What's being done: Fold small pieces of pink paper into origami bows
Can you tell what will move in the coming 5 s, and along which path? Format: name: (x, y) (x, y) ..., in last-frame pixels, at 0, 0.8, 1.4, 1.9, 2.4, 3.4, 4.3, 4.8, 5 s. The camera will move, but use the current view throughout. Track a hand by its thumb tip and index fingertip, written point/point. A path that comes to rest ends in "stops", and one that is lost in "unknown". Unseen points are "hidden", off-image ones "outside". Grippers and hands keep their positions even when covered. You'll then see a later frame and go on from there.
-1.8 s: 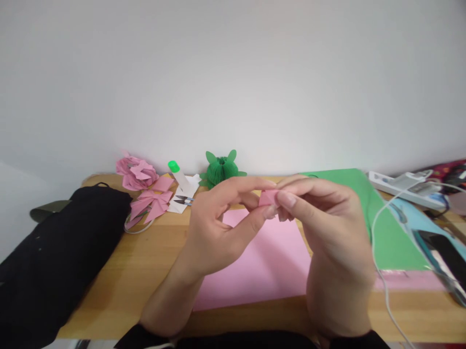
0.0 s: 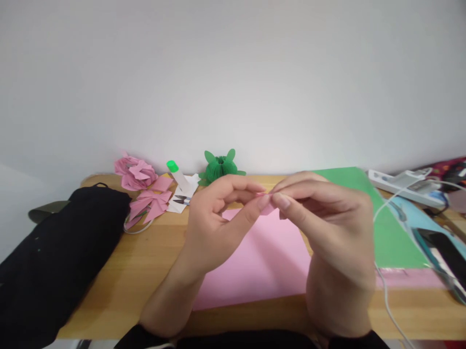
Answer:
small folded pink paper: (267, 203) (265, 196) (267, 196) (265, 199) (266, 202) (264, 206) (280, 205) (276, 218) (270, 222)
left hand: (268, 200)/(265, 194) (262, 193)/(266, 200) (257, 189)/(266, 200) (254, 190)/(261, 204) (256, 192)/(261, 210) (257, 194)/(268, 211) (295, 218)/(298, 212) (290, 229)/(308, 223) (285, 227)/(297, 222)
right hand: (271, 201)/(273, 204) (263, 201)/(267, 202) (261, 201)/(264, 206) (254, 205)/(258, 217) (255, 208)/(257, 216) (253, 212)/(257, 221) (275, 214)/(276, 215) (274, 228)/(273, 225) (267, 228)/(266, 225)

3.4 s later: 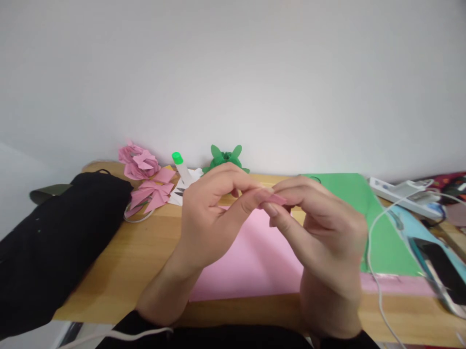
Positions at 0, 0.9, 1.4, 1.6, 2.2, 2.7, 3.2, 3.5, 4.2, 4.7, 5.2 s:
small folded pink paper: (275, 200) (294, 199) (291, 210) (286, 213) (278, 195) (281, 188) (278, 187) stops
left hand: (269, 188)/(280, 205) (310, 212)/(312, 206) (306, 220)/(327, 214) (301, 218)/(317, 213) (268, 190)/(282, 200) (274, 186)/(283, 195) (281, 188)/(288, 199) (276, 184)/(283, 198) (270, 182)/(266, 207) (272, 183)/(266, 208) (270, 188)/(256, 213)
right hand: (262, 206)/(267, 214) (286, 208)/(290, 208) (287, 220)/(289, 216) (280, 220)/(281, 216) (284, 201)/(275, 229) (280, 196)/(285, 201) (283, 193)/(288, 206) (279, 201)/(284, 219) (287, 199)/(291, 215) (284, 204)/(285, 208) (283, 208)/(284, 197)

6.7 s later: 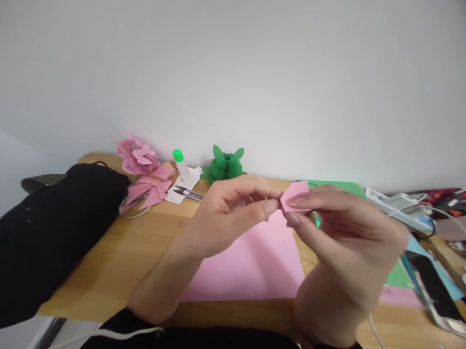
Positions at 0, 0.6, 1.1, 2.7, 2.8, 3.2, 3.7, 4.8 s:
small folded pink paper: (293, 197) (284, 196) (288, 197) (277, 214) stops
left hand: (279, 204)/(293, 214) (275, 195)/(291, 204) (279, 196)/(287, 214) (274, 198)/(279, 223) (275, 200)/(281, 221) (274, 203)/(280, 224) (274, 202)/(278, 222) (277, 204)/(286, 226)
right hand: (285, 211)/(295, 204) (285, 210)/(303, 186) (288, 205)/(302, 190) unknown

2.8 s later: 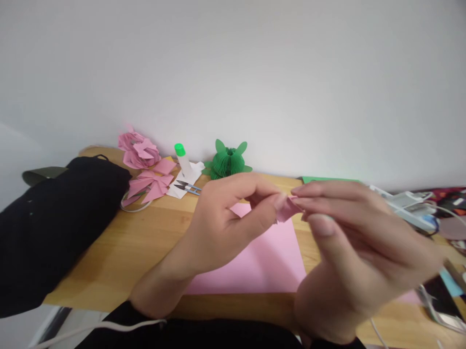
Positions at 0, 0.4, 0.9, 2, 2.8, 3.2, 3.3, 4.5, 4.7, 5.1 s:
small folded pink paper: (287, 208) (287, 210) (287, 207) (286, 210) (279, 212) (277, 212) (277, 212) (284, 195) (285, 198) (283, 202)
left hand: (282, 196)/(289, 219) (281, 200)/(287, 222) (281, 199)/(284, 219) (284, 201)/(293, 224) (282, 199)/(285, 219) (279, 198)/(282, 223) (278, 198)/(281, 222) (278, 197)/(301, 187) (279, 199)/(306, 191) (281, 200)/(303, 193)
right hand: (308, 204)/(306, 204) (297, 196)/(300, 192) (293, 197)/(297, 195) (280, 210)/(292, 209) (281, 203)/(285, 201) (279, 211)/(288, 209) (279, 212)/(288, 210) (292, 196)/(295, 202) (292, 196)/(292, 203) (289, 199)/(294, 206)

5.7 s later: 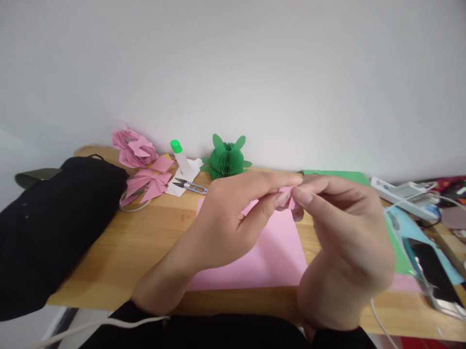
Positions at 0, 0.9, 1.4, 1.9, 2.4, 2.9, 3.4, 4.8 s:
small folded pink paper: (288, 197) (285, 185) (284, 188) (283, 187) (281, 187) (280, 192) (290, 189) (296, 200)
left hand: (280, 194)/(305, 185) (285, 192)/(297, 165) (283, 193)/(296, 178) (283, 187)/(293, 179) (281, 188)/(288, 188) (278, 188)/(276, 202) (283, 182)/(285, 197) (298, 192)/(287, 192)
right hand: (290, 189)/(295, 206) (297, 180)/(296, 200) (282, 195)/(292, 201) (286, 189)/(288, 198) (277, 199)/(284, 200) (274, 196)/(279, 206) (284, 192)/(291, 206) (297, 193)/(297, 207)

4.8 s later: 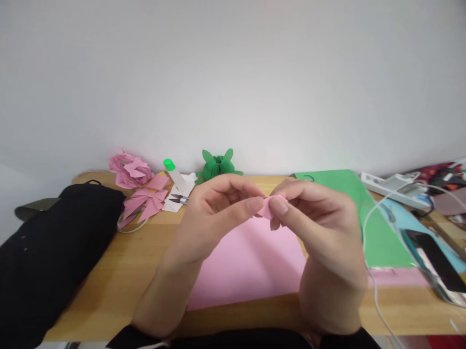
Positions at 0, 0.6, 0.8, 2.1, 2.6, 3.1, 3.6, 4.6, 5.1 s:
small folded pink paper: (267, 207) (267, 198) (261, 196) hidden (340, 255) (315, 228) (291, 219) (272, 218) (270, 220)
left hand: (268, 199)/(260, 200) (259, 200)/(270, 197) (254, 196)/(264, 195) unknown
right hand: (267, 199)/(270, 212) (267, 201)/(269, 211) (259, 201)/(260, 205) unknown

